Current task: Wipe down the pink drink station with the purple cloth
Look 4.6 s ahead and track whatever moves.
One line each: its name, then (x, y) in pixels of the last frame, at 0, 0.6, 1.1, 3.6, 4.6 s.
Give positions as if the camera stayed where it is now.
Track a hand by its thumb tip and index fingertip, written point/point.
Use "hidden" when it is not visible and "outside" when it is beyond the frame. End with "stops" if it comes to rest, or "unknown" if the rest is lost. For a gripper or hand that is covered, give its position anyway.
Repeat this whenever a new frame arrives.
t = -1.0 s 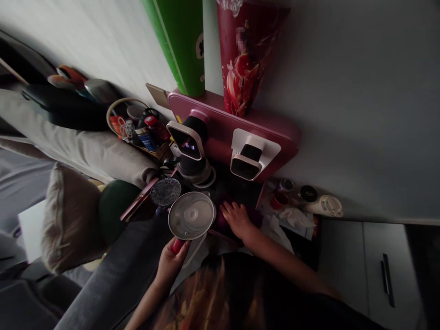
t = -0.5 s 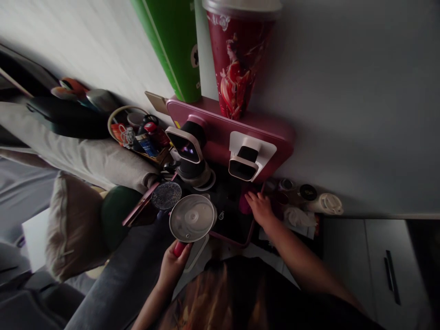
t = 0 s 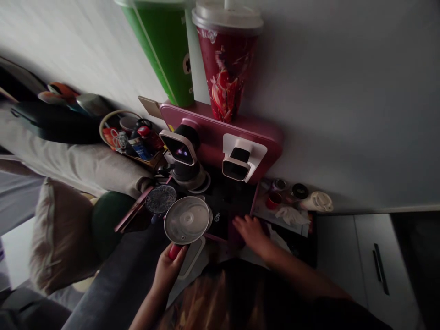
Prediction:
purple cloth: (237, 238) (233, 248) (254, 241) (278, 251) (220, 175)
glass pot with red handle: (188, 222) (191, 215) (214, 196) (230, 185) (230, 185)
left hand: (189, 244)/(186, 245) (192, 239)/(187, 242) (215, 217)/(207, 223) (262, 236)/(267, 234) (164, 241)/(179, 231)
right hand: (242, 227)/(232, 221) (239, 244)/(229, 238) (267, 259)/(251, 230) (280, 259)/(298, 220) (223, 178)/(207, 165)

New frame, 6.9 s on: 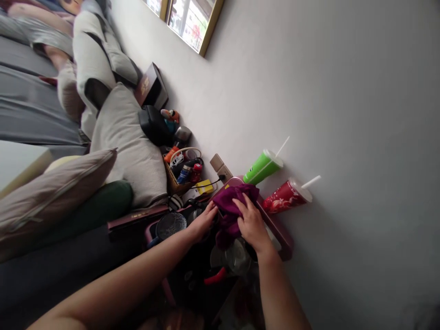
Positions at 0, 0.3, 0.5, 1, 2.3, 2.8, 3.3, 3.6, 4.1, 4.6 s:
purple cloth: (232, 207) (229, 206) (225, 205) hidden (248, 295) (284, 239) (281, 235) (288, 237) (286, 220) (282, 227)
red cup with lid and straw: (287, 196) (287, 196) (287, 196) (287, 196) (287, 196) (287, 196) (292, 201) (297, 205) (274, 239) (320, 295)
right hand: (240, 215)/(231, 198) (230, 200)/(222, 190) (220, 199)/(218, 199) unknown

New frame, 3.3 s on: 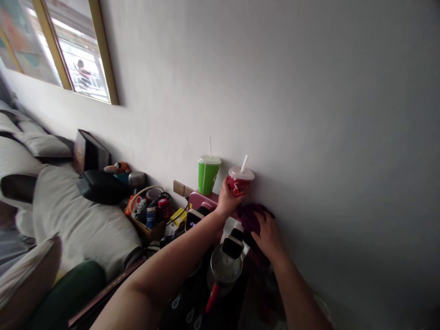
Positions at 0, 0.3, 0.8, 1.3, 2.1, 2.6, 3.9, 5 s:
purple cloth: (253, 225) (258, 222) (248, 209) (247, 217) (247, 217) (247, 217) (247, 217) (245, 223)
red cup with lid and straw: (237, 191) (237, 194) (223, 236) (281, 261) (289, 283) (277, 290) (262, 296) (261, 294)
right hand: (255, 231)/(254, 212) (252, 227)/(250, 210) (230, 214)/(231, 199) (320, 327)/(301, 237) (290, 280)/(298, 260) (275, 286)/(282, 270) (266, 314)/(271, 281) (238, 221)/(226, 211)

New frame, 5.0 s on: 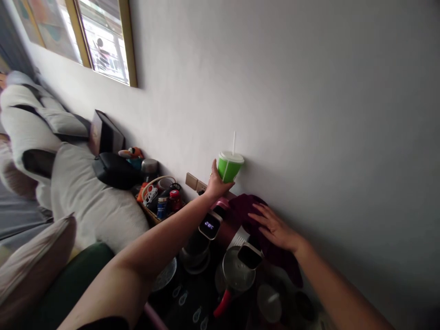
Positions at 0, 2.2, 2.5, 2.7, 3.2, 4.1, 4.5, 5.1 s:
purple cloth: (265, 229) (272, 232) (275, 262) (278, 286) outside outside outside outside
green cup with lid and straw: (229, 167) (180, 231) (202, 238) (222, 249) (253, 266) (304, 297) (297, 265) (292, 270)
left hand: (234, 184)/(215, 160) (193, 253)/(173, 223) (213, 263)/(192, 229) (236, 275)/(209, 234) (271, 306)/(250, 264) (315, 325)/(300, 286) (308, 286)/(293, 261) (298, 284)/(289, 258)
right hand: (260, 227)/(248, 215) (285, 244)/(282, 228) (283, 267)/(295, 253) unknown

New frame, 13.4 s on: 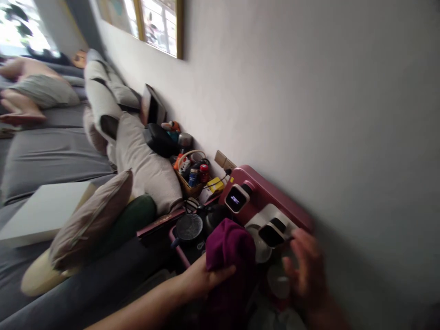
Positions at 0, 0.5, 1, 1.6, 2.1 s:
purple cloth: hidden (266, 297) (312, 252) (265, 305) (233, 303)
right hand: (281, 252)/(286, 237) (270, 309)/(277, 268) (304, 249)/(329, 237) (266, 317)/(276, 286) (232, 323)/(238, 289)

